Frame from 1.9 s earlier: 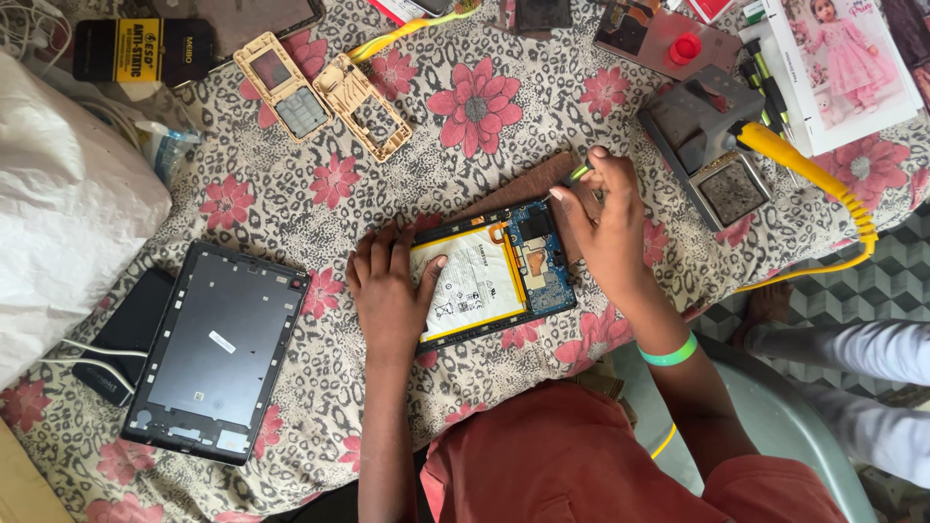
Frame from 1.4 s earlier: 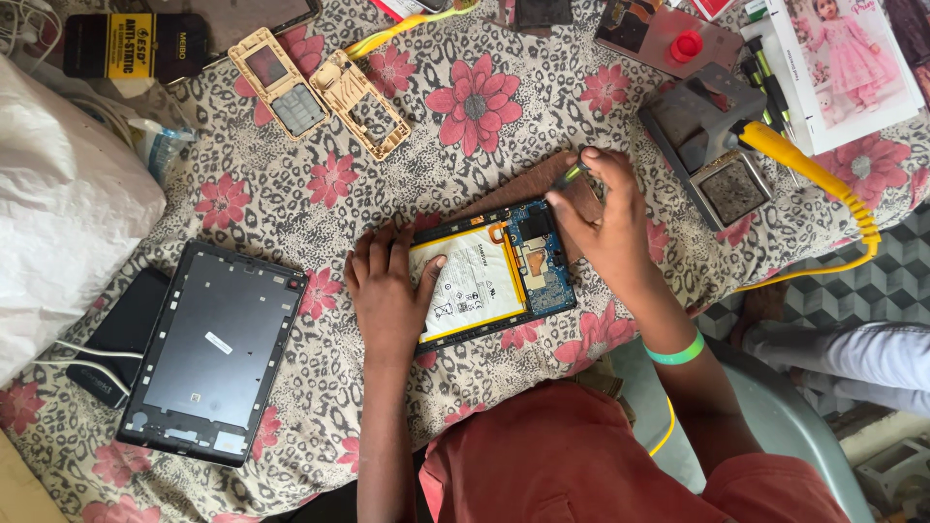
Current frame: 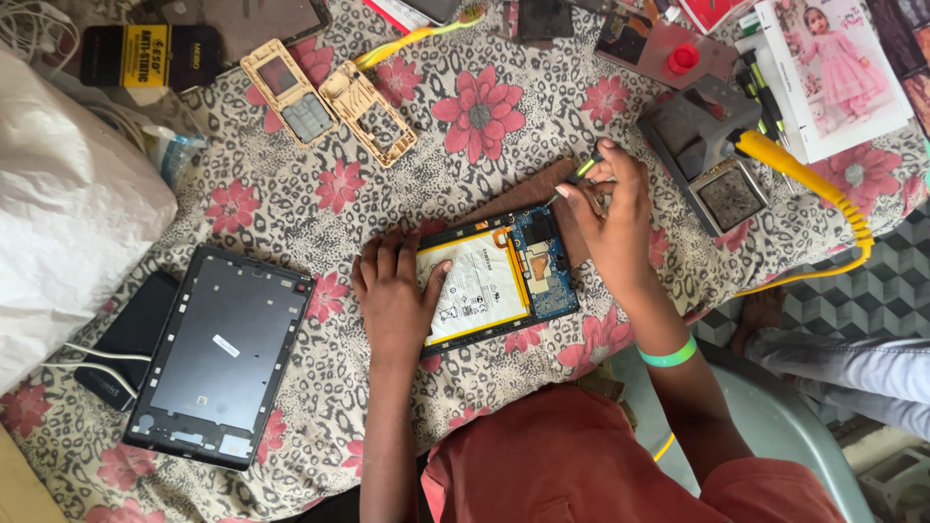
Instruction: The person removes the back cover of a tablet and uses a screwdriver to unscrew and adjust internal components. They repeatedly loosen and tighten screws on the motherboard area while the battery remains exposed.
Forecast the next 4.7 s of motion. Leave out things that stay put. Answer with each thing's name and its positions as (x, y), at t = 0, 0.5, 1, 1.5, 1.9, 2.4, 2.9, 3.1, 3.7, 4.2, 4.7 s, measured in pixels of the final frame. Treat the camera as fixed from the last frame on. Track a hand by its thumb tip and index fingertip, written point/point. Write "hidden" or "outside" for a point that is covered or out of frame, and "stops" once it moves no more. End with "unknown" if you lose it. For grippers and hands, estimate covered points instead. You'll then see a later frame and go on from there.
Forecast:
black and green precision screwdriver: (586, 167) (584, 174) (589, 171) (588, 183) (562, 195) (561, 185) (561, 177) (557, 183) (553, 164) (567, 170) (577, 162)
right hand: (565, 187)/(606, 141) (570, 198)/(607, 151) (563, 188)/(610, 146) (563, 200)/(614, 162) (561, 213)/(586, 181) (551, 197)/(577, 165) (550, 187)/(576, 153) (537, 192)/(567, 152) (548, 178)/(563, 136) (559, 186)/(581, 144) (560, 180)/(597, 138)

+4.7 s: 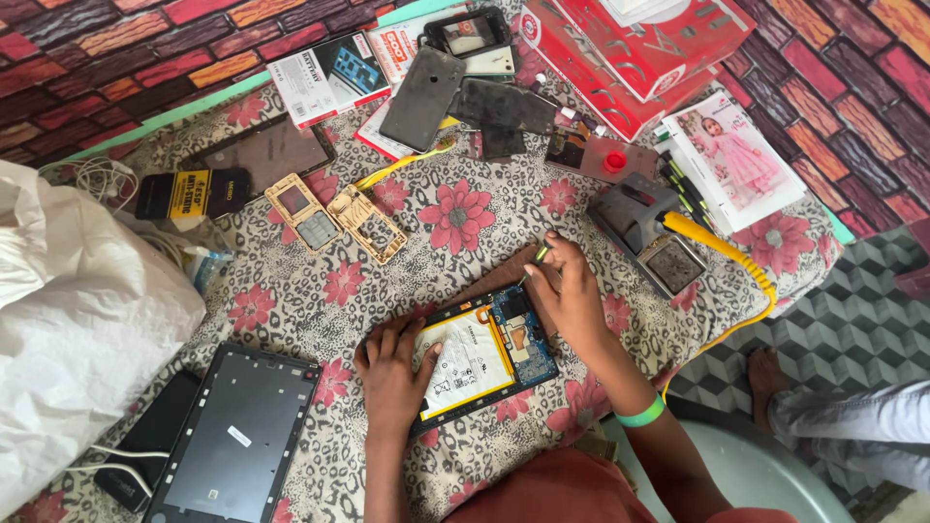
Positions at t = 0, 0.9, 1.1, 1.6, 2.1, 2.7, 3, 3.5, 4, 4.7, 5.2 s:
black and green precision screwdriver: (541, 253) (543, 255) (541, 256) (542, 253) (541, 257) (545, 256) (541, 261) (564, 256) (573, 253) (575, 254) (473, 276)
right hand: (530, 269)/(552, 232) (537, 269)/(557, 238) (527, 273)/(556, 239) (530, 265)/(556, 231) (533, 272)/(551, 237) (532, 273)/(558, 239) (535, 276)/(553, 240) (546, 270)/(588, 235) (550, 270)/(602, 234) (552, 268)/(608, 233) (459, 299)/(506, 256)

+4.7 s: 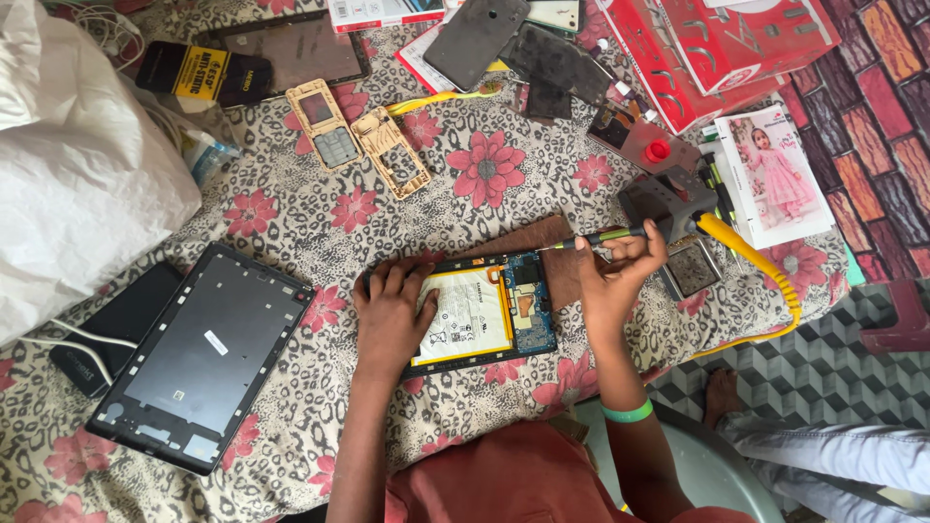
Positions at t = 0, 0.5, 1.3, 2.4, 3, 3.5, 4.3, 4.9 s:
black and green precision screwdriver: (607, 235) (507, 230) (154, 350) (600, 279) (573, 309) (569, 312) (592, 304) (570, 296)
left hand: (434, 296)/(426, 264) (435, 294)/(420, 270) (432, 300)/(417, 273) (435, 301)/(416, 276) (434, 301)/(415, 276) (285, 342)/(291, 310) (341, 347)/(335, 333) (513, 330)/(496, 268)
right hand: (578, 245)/(648, 222) (485, 251)/(550, 217) (163, 366)/(142, 328) (581, 281)/(663, 270) (554, 311)/(618, 308) (549, 314)/(612, 309) (573, 307)/(643, 308) (548, 300)/(602, 296)

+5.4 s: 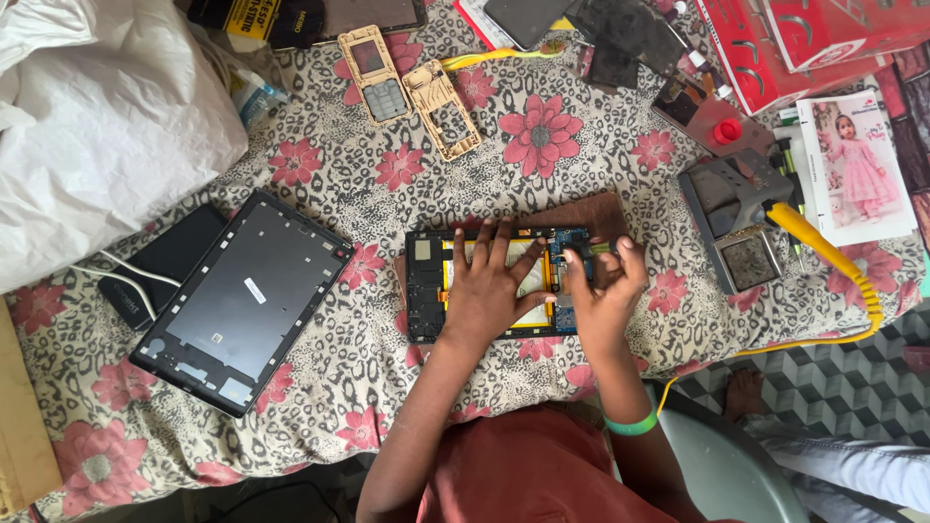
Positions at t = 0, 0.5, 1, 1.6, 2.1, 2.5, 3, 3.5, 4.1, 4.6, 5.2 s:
black and green precision screwdriver: (597, 250) (595, 244) (597, 240) (589, 241) (590, 243) (589, 242) (596, 242) (590, 246) (590, 240) (590, 240) (580, 241)
left hand: (553, 297)/(542, 238) (551, 296)/(539, 237) (549, 294)/(535, 238) (547, 293)/(537, 240) (536, 283)/(538, 242) (539, 284)/(539, 239) (543, 284)/(541, 240) (542, 282)/(542, 238) (538, 277)/(541, 236) stops
right hand: (574, 259)/(625, 245) (585, 261)/(623, 237) (591, 256)/(626, 229) (577, 260)/(612, 232) (575, 264)/(616, 234) (578, 260)/(613, 228) (584, 259)/(623, 234) (582, 257)/(611, 234) (571, 247)/(616, 231) (567, 251)/(606, 221) (576, 258)/(602, 236)

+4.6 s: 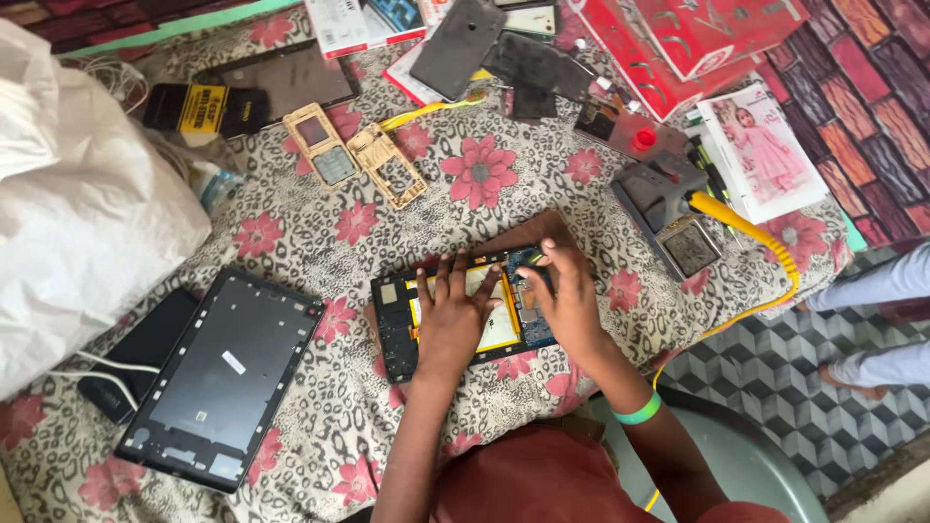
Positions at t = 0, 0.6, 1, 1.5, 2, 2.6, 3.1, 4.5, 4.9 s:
black and green precision screwdriver: (536, 259) (527, 262) (537, 258) (535, 257) (519, 254) stops
left hand: (497, 303)/(494, 265) (493, 303)/(491, 266) (495, 299)/(491, 267) (501, 282)/(502, 269) (505, 290)/(495, 272) (493, 295)/(491, 279) (495, 288)/(489, 272) (504, 289)/(504, 263) (504, 293)/(498, 262)
right hand: (519, 273)/(545, 239) (529, 278)/(543, 254) (533, 277)/(556, 242) (523, 267)/(547, 236) (517, 279)/(535, 239) (520, 266)/(534, 233) (506, 269)/(528, 233) stops

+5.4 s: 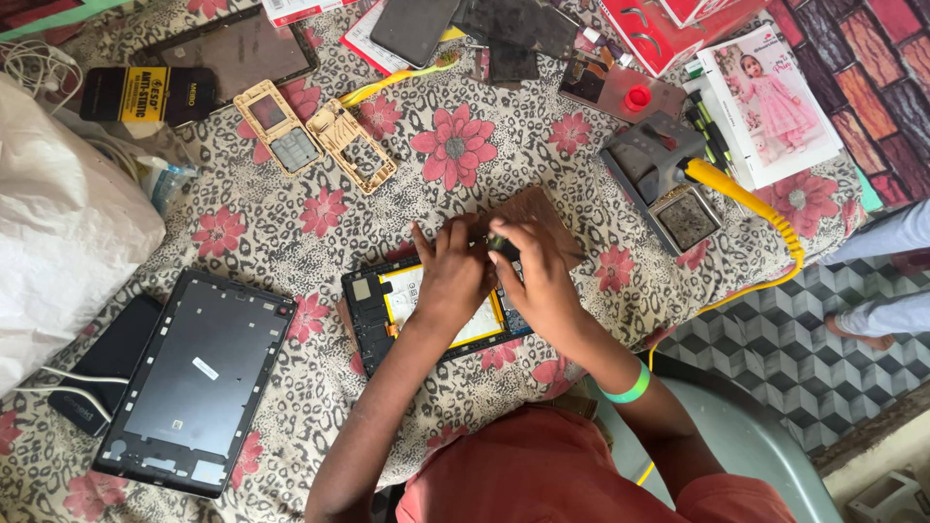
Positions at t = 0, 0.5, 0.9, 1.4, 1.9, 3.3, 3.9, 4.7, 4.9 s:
right hand: (492, 254)/(499, 221) (495, 255)/(510, 222) (488, 258)/(508, 224) (495, 253)/(505, 214) (501, 253)/(526, 210) (490, 255)/(505, 212) (493, 262)/(493, 232) stops

